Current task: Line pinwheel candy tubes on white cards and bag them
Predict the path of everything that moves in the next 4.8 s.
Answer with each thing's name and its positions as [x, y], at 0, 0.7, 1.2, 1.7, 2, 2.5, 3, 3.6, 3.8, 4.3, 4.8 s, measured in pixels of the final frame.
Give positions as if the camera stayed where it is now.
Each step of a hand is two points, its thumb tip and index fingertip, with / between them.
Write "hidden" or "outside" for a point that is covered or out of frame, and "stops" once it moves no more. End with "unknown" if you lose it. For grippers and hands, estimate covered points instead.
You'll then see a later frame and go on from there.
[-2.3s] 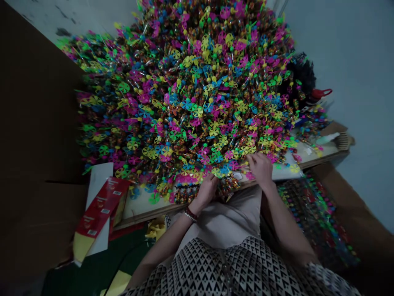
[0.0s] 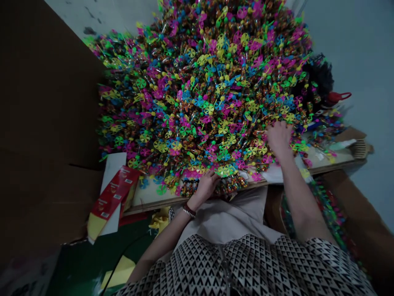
pinwheel candy tube: hidden hidden hidden [237, 148] [227, 177] [222, 183] hidden hidden hidden hidden hidden
blue pinwheel candy tube: hidden hidden hidden hidden hidden hidden hidden hidden [232, 150] [214, 174] hidden
left hand: [220, 179]/[220, 179] [220, 179]/[222, 180] [220, 178]/[221, 180] [218, 180]/[218, 181] [216, 179]/[217, 180] [216, 179]/[218, 182] [213, 180]/[214, 180] [210, 180]/[212, 182] [211, 180]/[212, 182] [210, 181]/[213, 177] [207, 185]/[216, 177]
right hand: [267, 130]/[267, 132] [228, 174]/[223, 175] [232, 177]/[221, 174] [238, 145]/[244, 143] [228, 178]/[228, 171] [224, 189]/[221, 184] [241, 162]/[240, 162] [228, 153]/[227, 153] [233, 151]/[233, 150] [216, 165]/[212, 165] [214, 166]/[211, 164]

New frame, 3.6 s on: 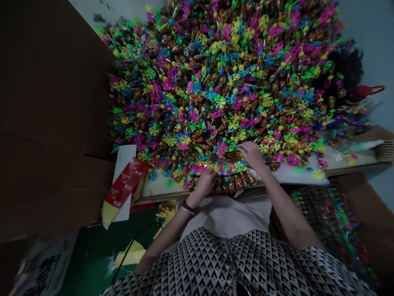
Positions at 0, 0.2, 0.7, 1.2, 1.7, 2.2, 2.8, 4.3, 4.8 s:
blue pinwheel candy tube: hidden [242, 147] [221, 170] hidden hidden hidden hidden hidden hidden
left hand: [218, 177]/[219, 179] [218, 176]/[219, 178] [217, 177]/[220, 174] [215, 181]/[224, 174] [214, 179]/[219, 172] [210, 178]/[211, 177] [208, 179]/[211, 174] [204, 179]/[206, 178] [203, 179]/[206, 180]
right hand: [238, 150]/[236, 150] [243, 148]/[243, 147] [224, 161]/[220, 162] [222, 163]/[219, 160] [232, 150]/[228, 147] [215, 147]/[217, 145] [219, 175]/[211, 176] [218, 166]/[217, 160] [207, 173]/[206, 169]

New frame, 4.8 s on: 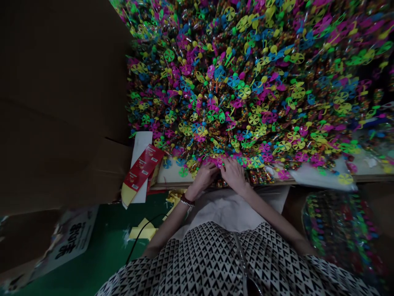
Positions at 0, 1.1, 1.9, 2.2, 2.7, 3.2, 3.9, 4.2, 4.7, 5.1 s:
blue pinwheel candy tube: hidden hidden [224, 158] [221, 164] [217, 170] hidden hidden hidden hidden hidden
green pinwheel candy tube: hidden hidden hidden hidden hidden hidden hidden [200, 163] [223, 165] [216, 164]
left hand: [219, 171]/[221, 173] [218, 173]/[218, 171] [223, 182]/[220, 167] [220, 178]/[217, 171] [223, 180]/[217, 179] [221, 180]/[217, 177] [201, 174]/[200, 174] [197, 169]/[195, 163] [209, 175]/[207, 163] [209, 182]/[209, 172]
right hand: [223, 165]/[222, 161] [221, 144]/[221, 146] [223, 150]/[227, 153] [220, 154]/[224, 155] [216, 164]/[214, 159] [216, 164]/[214, 158] [208, 157]/[204, 158] [206, 157]/[204, 159] [223, 160]/[222, 159] [219, 154]/[213, 154]

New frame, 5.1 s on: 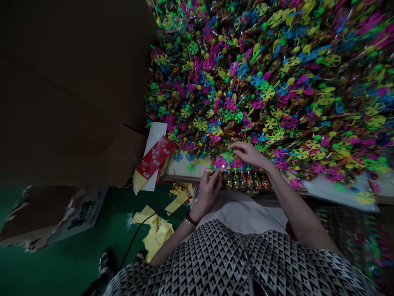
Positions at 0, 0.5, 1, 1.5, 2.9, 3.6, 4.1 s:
yellow pinwheel candy tube: hidden hidden hidden hidden [201, 167] [214, 164] [215, 167]
left hand: [219, 180]/[220, 170] [222, 181]/[223, 170] [222, 183]/[224, 172] [215, 176]/[217, 173] [203, 172]/[201, 165] [211, 174]/[213, 173] [217, 175]/[216, 173]
right hand: [233, 153]/[227, 153] [221, 167]/[219, 167] [219, 169]/[218, 169] [218, 172]/[218, 173] [212, 162]/[206, 161] [213, 167]/[217, 159] [215, 169]/[214, 161]

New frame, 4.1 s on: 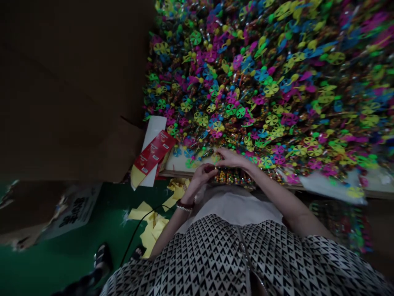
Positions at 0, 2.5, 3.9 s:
clear plastic bag: hidden [325, 181] outside
left hand: [219, 170]/[216, 168] [233, 160]/[223, 150] [275, 179]/[273, 177]
right hand: [216, 165]/[215, 156] [334, 179]/[332, 179] outside

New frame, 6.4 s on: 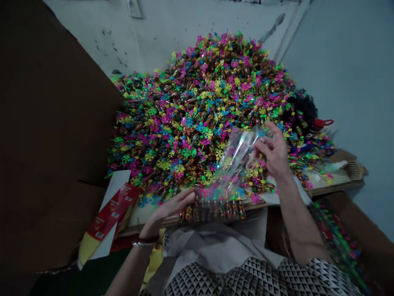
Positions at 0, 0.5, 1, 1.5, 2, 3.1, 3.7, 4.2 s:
clear plastic bag: [237, 163] [258, 150] [268, 164] [260, 175] [284, 193] [237, 252] [232, 241] [230, 230]
left hand: [197, 192]/[198, 188] [226, 166]/[232, 161] [228, 177]/[221, 175] [254, 186]/[233, 159] [265, 182]/[254, 184] [233, 258]/[227, 268] [219, 241]/[213, 237] [219, 228]/[217, 225]
right hand: [256, 144]/[266, 124] [282, 122]/[299, 101] [311, 139]/[353, 125] [273, 184]/[270, 174] [319, 193]/[325, 189] [252, 228]/[254, 233] [233, 208]/[236, 211] [237, 199]/[238, 200]

